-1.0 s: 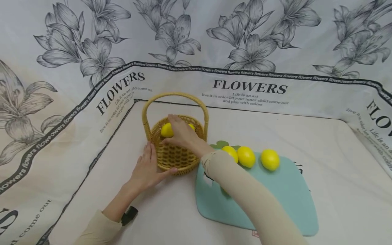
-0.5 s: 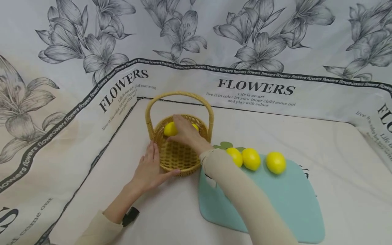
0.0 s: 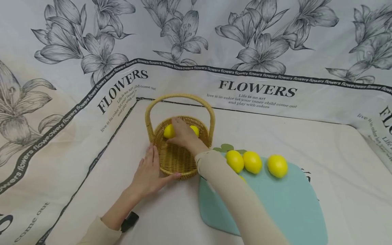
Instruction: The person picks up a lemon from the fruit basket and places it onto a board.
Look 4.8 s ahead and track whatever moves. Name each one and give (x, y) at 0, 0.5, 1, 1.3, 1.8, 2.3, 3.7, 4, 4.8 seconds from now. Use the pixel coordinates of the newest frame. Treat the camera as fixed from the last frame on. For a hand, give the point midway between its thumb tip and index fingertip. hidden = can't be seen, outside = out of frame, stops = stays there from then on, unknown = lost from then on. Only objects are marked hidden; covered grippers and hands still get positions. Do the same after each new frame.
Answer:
yellow lemon: (170, 131) (170, 131) (170, 133) (170, 134) (168, 135) (173, 132) (212, 149) (232, 163) (267, 182)
right hand: (176, 129) (177, 131) (176, 132) (173, 133) (172, 131) (176, 131) (215, 148) (233, 161) (268, 181)

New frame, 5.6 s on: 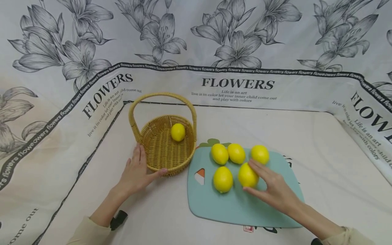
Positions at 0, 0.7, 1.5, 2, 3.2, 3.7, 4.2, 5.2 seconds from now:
yellow lemon: (249, 175) (248, 184) (232, 185) stops
right hand: (251, 175) (251, 183) (241, 164) (201, 146) (172, 132) (175, 130) (177, 129) (179, 131)

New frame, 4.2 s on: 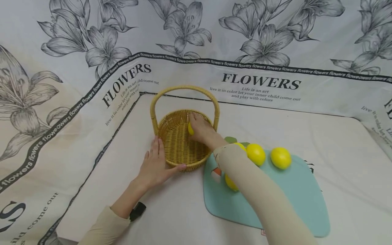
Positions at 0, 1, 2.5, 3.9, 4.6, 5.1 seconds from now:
yellow lemon: (192, 129) (193, 129) (189, 136) (240, 153) (260, 160) (269, 165)
right hand: (196, 126) (197, 127) (195, 135) (247, 154) (266, 162) (276, 166)

